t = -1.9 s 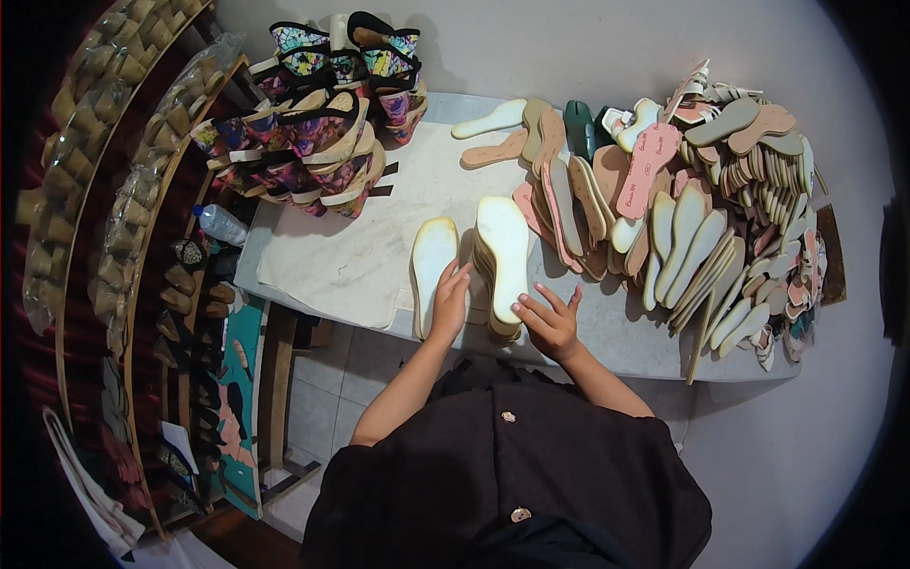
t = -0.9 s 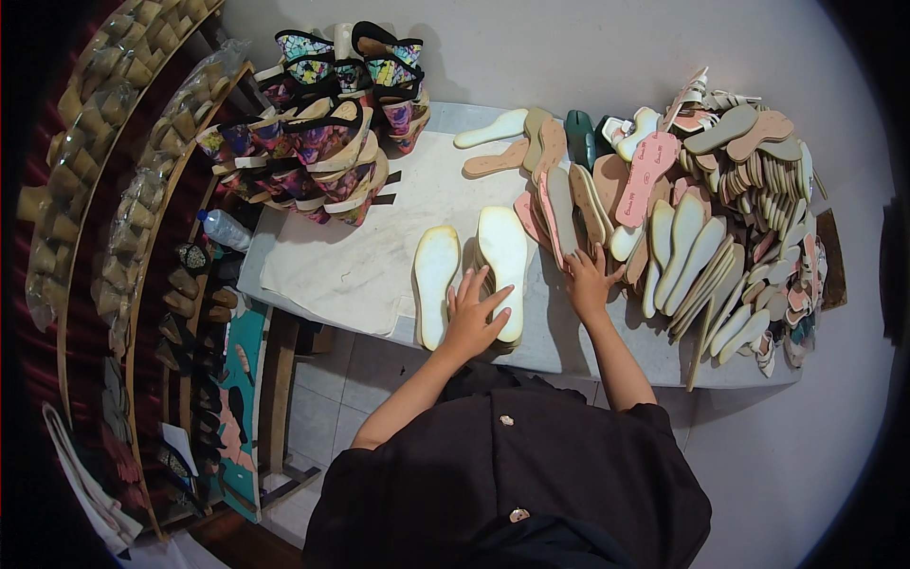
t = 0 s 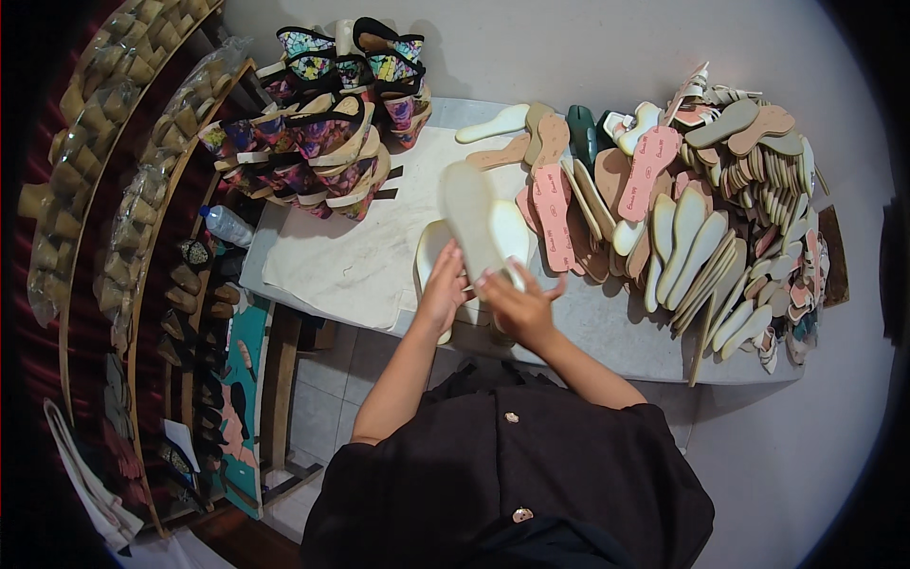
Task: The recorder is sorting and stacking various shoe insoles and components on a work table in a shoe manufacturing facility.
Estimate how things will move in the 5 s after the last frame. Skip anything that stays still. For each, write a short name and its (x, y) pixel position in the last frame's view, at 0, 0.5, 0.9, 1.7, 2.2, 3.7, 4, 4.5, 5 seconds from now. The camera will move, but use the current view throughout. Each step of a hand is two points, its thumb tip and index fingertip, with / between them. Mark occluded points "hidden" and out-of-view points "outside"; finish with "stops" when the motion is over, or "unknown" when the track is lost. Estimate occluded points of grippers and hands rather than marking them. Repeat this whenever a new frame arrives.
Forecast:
grey-beige insole: (472, 228) (431, 265) stops
pink insole with tan back: (553, 216) (553, 216) (551, 212) (548, 180) (523, 240) (504, 257) stops
white insole with yellowed edge: hidden hidden hidden hidden (578, 200) (578, 200) (578, 200) (580, 200) (554, 223)
left hand: (454, 251)/(467, 244) (443, 308)/(407, 273) (451, 306)/(414, 274) (466, 272)/(442, 243) (499, 283)/(483, 262) (510, 313)/(492, 274) (523, 316)/(525, 281) (522, 316)/(529, 285) (528, 280)/(525, 257)
right hand: (497, 295)/(484, 282) (499, 307)/(496, 278) (532, 275)/(538, 250) (581, 239)/(575, 226) (553, 290)/(547, 279) (527, 314)/(537, 311) (575, 269)/(592, 254) (582, 243)/(584, 227) (572, 297)/(561, 292)

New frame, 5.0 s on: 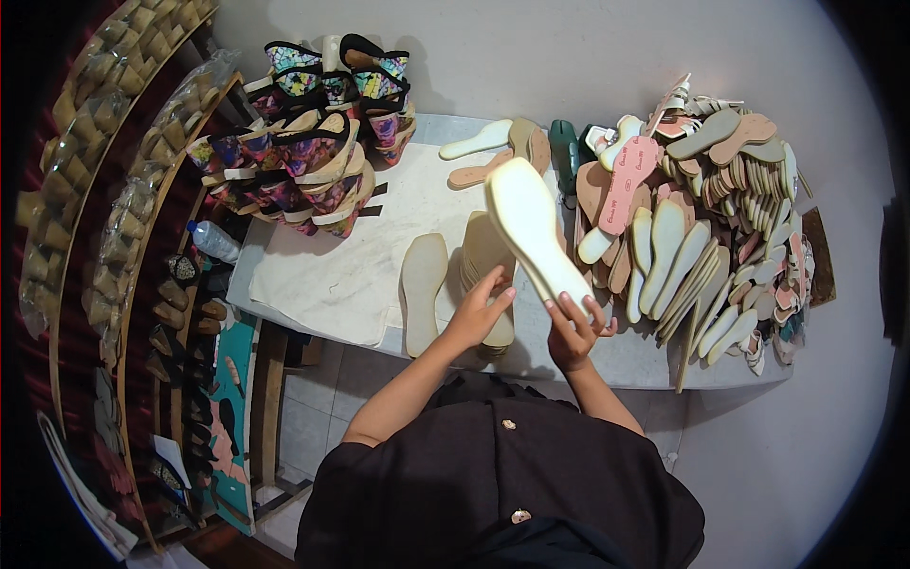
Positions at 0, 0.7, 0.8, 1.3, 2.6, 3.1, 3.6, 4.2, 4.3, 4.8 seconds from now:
white insole with yellowed edge: (537, 239) (411, 279) (416, 283) (425, 289) stops
bunch of white and brown insoles: (545, 238) (545, 238) (545, 238) (545, 238) (541, 263) (501, 277) stops
pink insole with beige back: hidden hidden hidden hidden hidden (543, 269) (543, 269) (552, 233) (575, 234) (416, 249)
left hand: (513, 295)/(509, 272) (424, 309)/(392, 285) (430, 314)/(397, 287) (441, 316)/(398, 284) (491, 280)/(473, 253) unknown
right hand: (557, 311)/(545, 305) (514, 321)/(521, 295) (515, 321)/(522, 296) (527, 319)/(534, 292) (559, 277)/(550, 267) (512, 288)/(515, 274) (508, 285)/(518, 263) (567, 285)/(575, 281) (575, 285)/(579, 282) (474, 335)/(479, 296)

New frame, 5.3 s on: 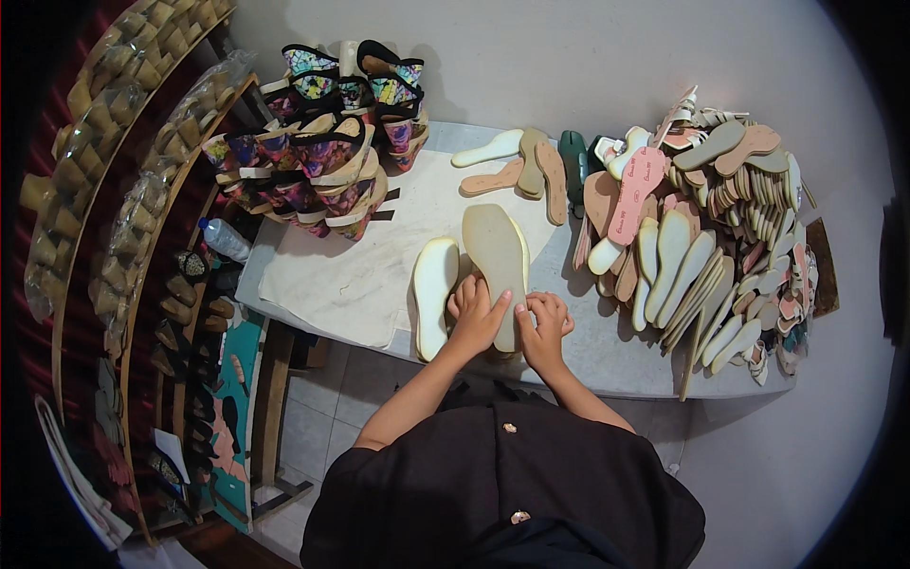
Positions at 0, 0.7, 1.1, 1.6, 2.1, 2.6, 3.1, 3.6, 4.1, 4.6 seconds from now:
pink printed insole with beige back: (636, 195) (636, 195) (635, 191) (487, 216) (501, 246) (503, 261) (507, 269) (498, 268) stops
left hand: (508, 297)/(489, 278) (511, 296)/(504, 264) (516, 286)/(506, 248) (507, 255)/(504, 233) (501, 271)/(503, 263) (505, 278)/(472, 249) (480, 279)/(480, 278) (471, 279)/(491, 278) (483, 289)/(502, 287) (483, 284)/(504, 289)
right hand: (516, 311)/(520, 307) (520, 305)/(526, 287) (621, 231)/(640, 224) (533, 287)/(534, 269) (504, 335)/(519, 299) (499, 334)/(515, 302) (537, 278)/(547, 271) (524, 277)/(494, 282) stops

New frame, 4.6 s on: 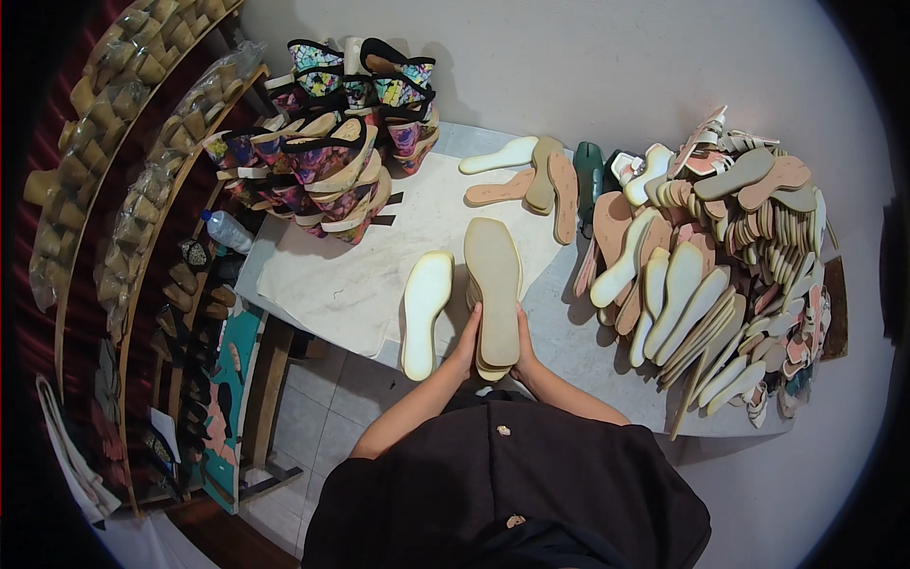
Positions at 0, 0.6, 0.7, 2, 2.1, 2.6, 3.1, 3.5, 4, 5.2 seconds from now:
tall stack of insoles: (493, 302) (521, 285) stops
pink printed insole with beige back: (495, 290) (522, 275) (524, 275) (526, 260) (526, 260) (526, 260) hidden hidden hidden hidden
cream white insole: (623, 260) (623, 260) (623, 260) (633, 251) (634, 250) (623, 237) (540, 259) (537, 260) (534, 267) (536, 268)
left hand: (476, 303)/(499, 308) (501, 284)/(516, 290) (498, 283)/(510, 286) (544, 315)/(555, 282) (544, 312)/(553, 278) (520, 293)/(511, 252) (511, 311)/(486, 268) (510, 312)/(485, 270) (519, 311)/(524, 283) (496, 304)/(501, 278)
right hand: (517, 304)/(495, 302) (545, 293)/(521, 288) (549, 294)/(528, 288) (597, 301)/(614, 267) (604, 305)/(619, 270) (608, 333)/(608, 292) (539, 332)/(530, 299) (531, 334)/(522, 302) (542, 328)/(565, 287) (666, 294)/(677, 279)

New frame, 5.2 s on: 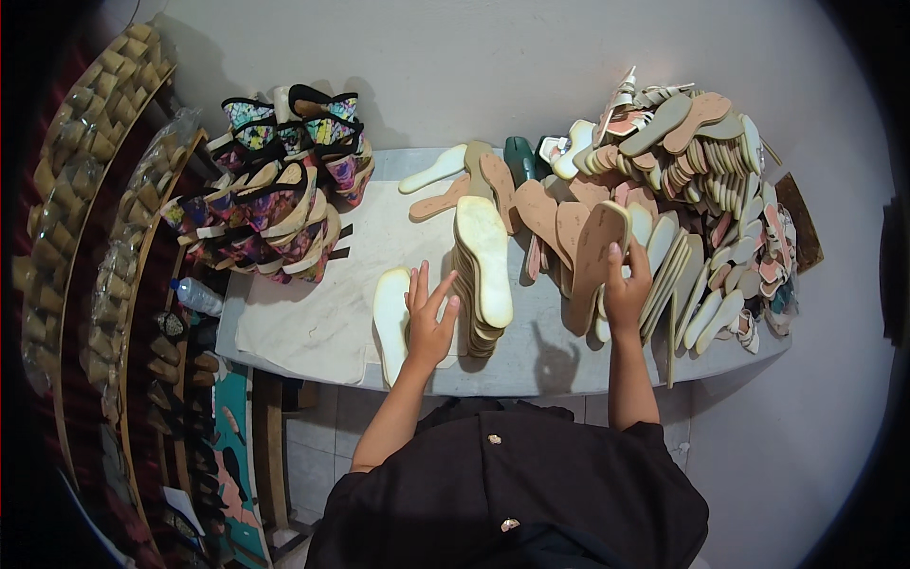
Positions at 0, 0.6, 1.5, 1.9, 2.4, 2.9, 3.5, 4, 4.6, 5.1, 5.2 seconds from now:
short stack of insoles: (391, 323) (391, 323) (399, 328) (407, 329) (366, 324) (339, 311) stops
white insole with yellowed edge: (391, 319) (391, 319) (398, 324) (405, 325) (365, 320) (340, 313) stops
cream white insole: (486, 259) (486, 259) (493, 260) (504, 259) (506, 263) (492, 237) (492, 255) stops
white insole with brown back: (594, 267) (531, 322) (507, 351) stops
pale white insole: (435, 169) (435, 169) (435, 169) (435, 169) (435, 169) (435, 169) (454, 174) (504, 168) (552, 167) stops
peach insole: (439, 201) (439, 201) (439, 201) (439, 201) (439, 201) (439, 201) (456, 212) (511, 171) hidden hidden hidden
bunch of tan and peach insoles: (489, 176) (489, 176) (489, 176) (489, 176) (489, 176) (489, 176) (489, 176) (513, 153) (478, 181) (487, 180) (500, 180)
left hand: (457, 299)/(456, 276) (442, 315)/(429, 291) (387, 314)/(358, 309) (417, 338)/(403, 325) (376, 334)/(360, 322) (420, 244)/(406, 199) (455, 226)/(435, 190) (521, 200)/(520, 195) (501, 150)/(494, 149) (498, 183)/(493, 188) (511, 191)/(500, 191)
right hand: (613, 249)/(620, 232) (534, 297)/(543, 271) (531, 270)/(504, 282) (525, 277)/(502, 281) (526, 278)/(508, 278) (472, 286)/(488, 242) (468, 293)/(477, 249) stops

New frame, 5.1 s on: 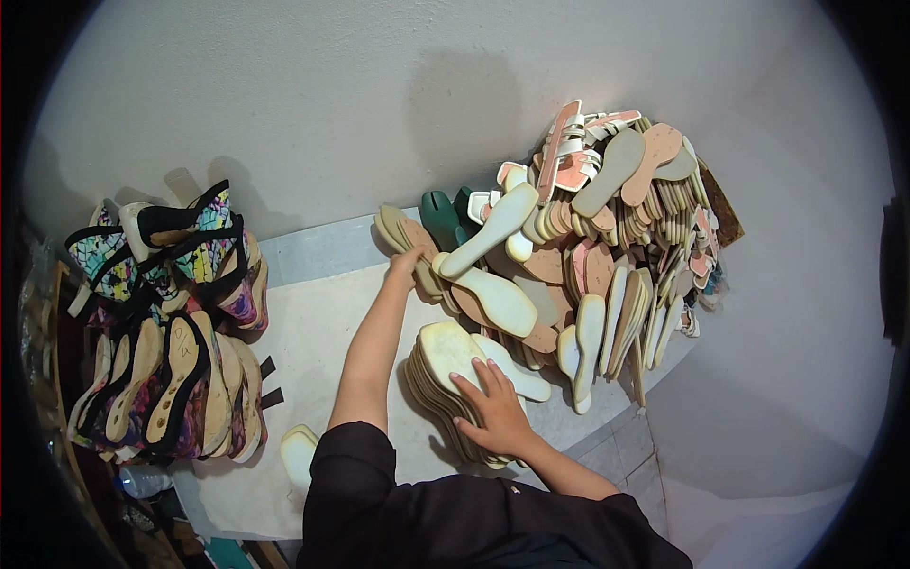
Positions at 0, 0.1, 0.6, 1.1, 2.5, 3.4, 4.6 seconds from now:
tall stack of insoles: (455, 393) (455, 393) (455, 393) (455, 393) (447, 389) (402, 420) (419, 427)
bunch of tan and peach insoles: (411, 248) (424, 243) (461, 222) (518, 241) hidden hidden hidden
left hand: (424, 250)/(416, 253) (440, 255)/(423, 253) (459, 233)/(463, 237) (493, 280)/(476, 284) (441, 396)/(456, 385) (354, 435)/(344, 422) (390, 435)/(360, 425)

